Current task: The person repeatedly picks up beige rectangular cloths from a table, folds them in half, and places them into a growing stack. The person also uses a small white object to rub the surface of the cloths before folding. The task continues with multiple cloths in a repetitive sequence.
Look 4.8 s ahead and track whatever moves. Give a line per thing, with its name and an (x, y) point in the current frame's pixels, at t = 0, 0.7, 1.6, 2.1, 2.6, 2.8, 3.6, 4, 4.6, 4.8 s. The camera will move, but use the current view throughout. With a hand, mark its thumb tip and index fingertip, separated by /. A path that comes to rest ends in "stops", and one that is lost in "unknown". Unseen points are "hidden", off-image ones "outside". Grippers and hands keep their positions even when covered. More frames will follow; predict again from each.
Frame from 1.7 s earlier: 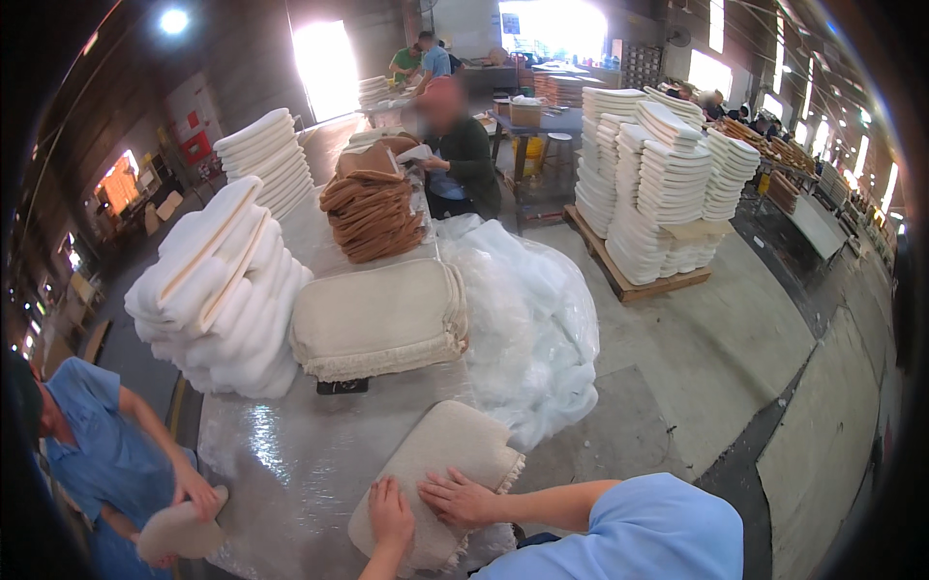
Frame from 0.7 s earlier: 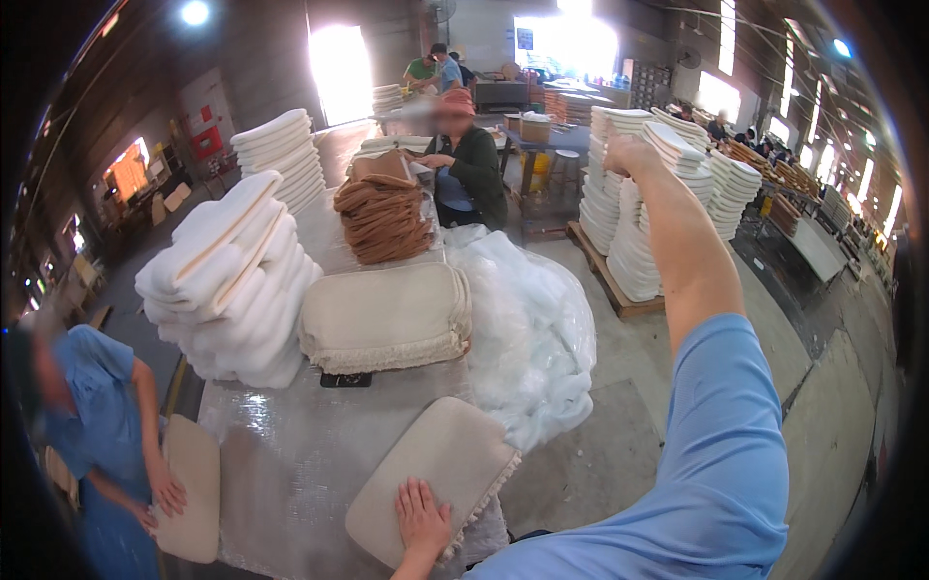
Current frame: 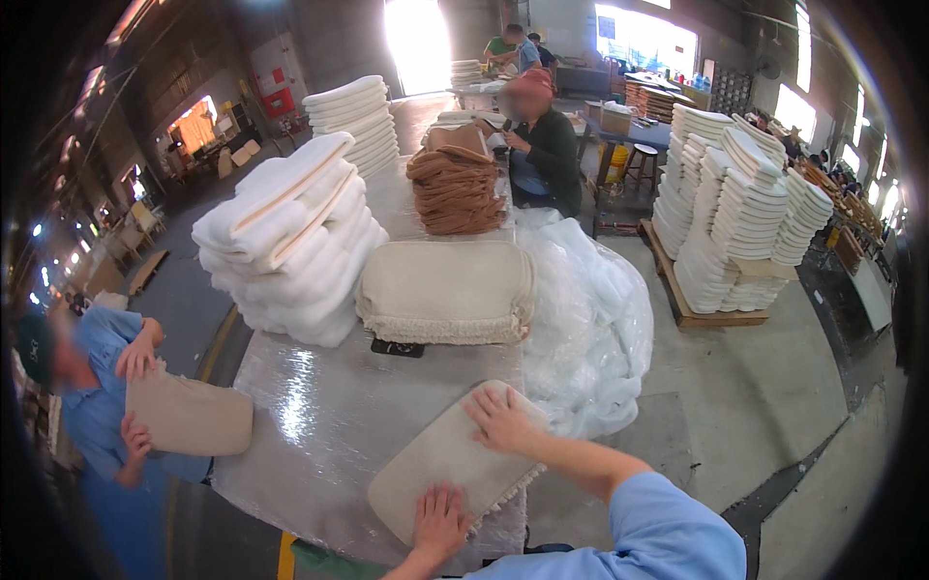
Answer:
left hand: (469, 516)/(455, 486) (460, 540)/(445, 512) (456, 498)/(444, 472) (463, 503)/(448, 474) (502, 514)/(494, 492) (495, 507)/(493, 492) (482, 497)/(480, 493) (422, 478)/(413, 459) (431, 472)/(418, 453) (449, 481)/(428, 456)
right hand: (472, 429)/(468, 395) (455, 495)/(449, 458) (453, 482)/(442, 463) (508, 497)/(501, 489) (526, 474)/(528, 479) (528, 482)/(529, 483) (469, 501)/(459, 491) (470, 497)/(461, 487) stops

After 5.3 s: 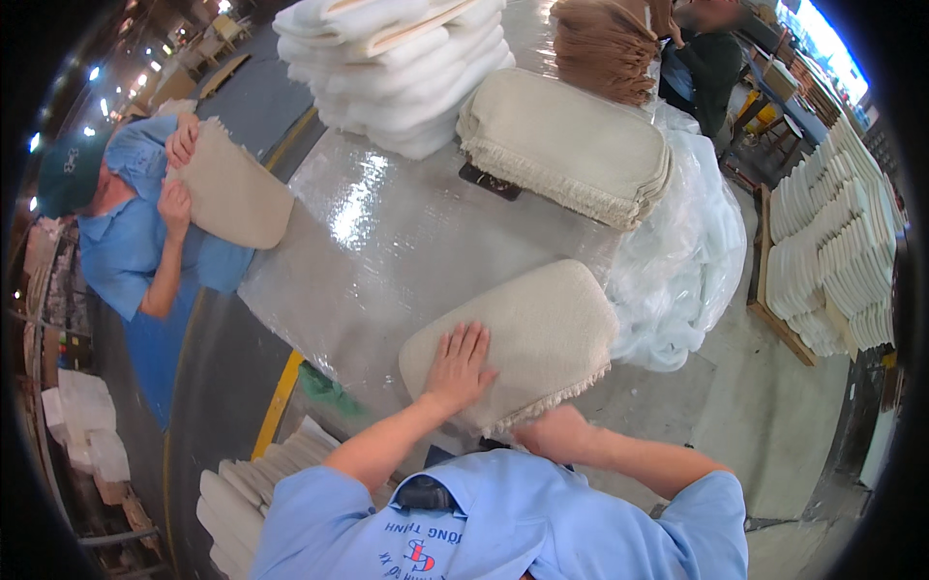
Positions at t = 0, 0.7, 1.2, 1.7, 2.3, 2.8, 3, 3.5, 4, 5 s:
beige fabric-covered cushion: (508, 345) (508, 345) (508, 345) (502, 366) (494, 349) (489, 370) (494, 384) (492, 389) (500, 406) (500, 410)
left hand: (495, 370)/(483, 330) (490, 404)/(476, 363) (478, 373)/(457, 338) (475, 440)/(472, 411) (354, 371)/(376, 360) (350, 373)/(369, 355) (359, 392)/(376, 383) (354, 397)/(379, 389) (390, 406)/(404, 410) (441, 362)/(427, 369)
right hand: (526, 439)/(518, 427) (496, 367)/(493, 331) (544, 325)/(550, 285) (548, 328)/(555, 294) (623, 295)/(608, 300) (606, 360)/(586, 355) (614, 365)/(587, 363) (624, 362)/(600, 364) (593, 387)/(591, 379) (539, 344)/(543, 342)

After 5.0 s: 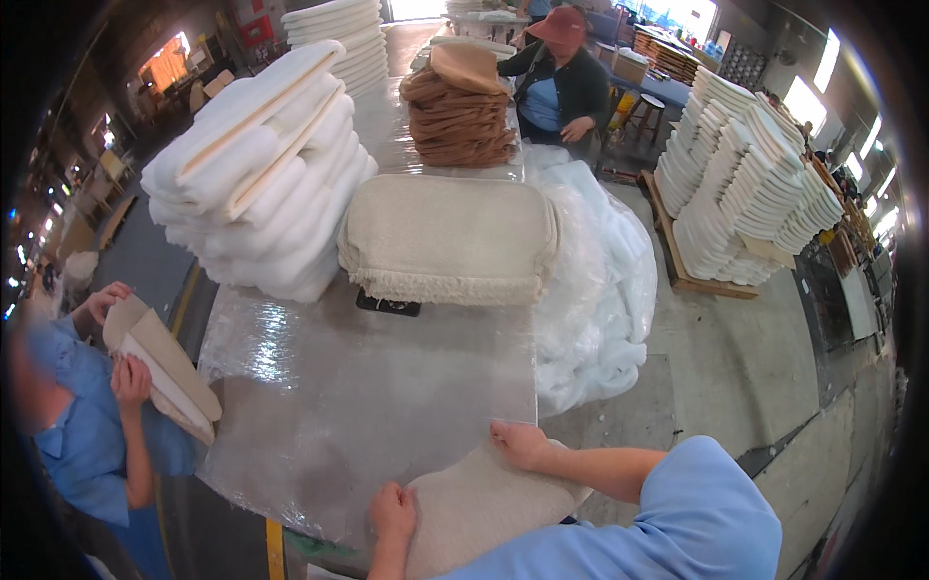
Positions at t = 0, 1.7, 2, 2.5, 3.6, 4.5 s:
beige fabric-covered cushion: (486, 507) (450, 500) (445, 493) (459, 478) (440, 488) (467, 507)
left hand: (411, 489)/(401, 500) (399, 486)/(401, 460) (398, 471)/(406, 443) (435, 470)/(411, 456) (393, 456)/(390, 440) (437, 504)/(450, 487)
right hand: (493, 438)/(496, 434) (483, 493)/(459, 474) (451, 468)/(425, 453) (477, 452)/(453, 465) (404, 436)/(385, 421) (472, 548)/(478, 509)

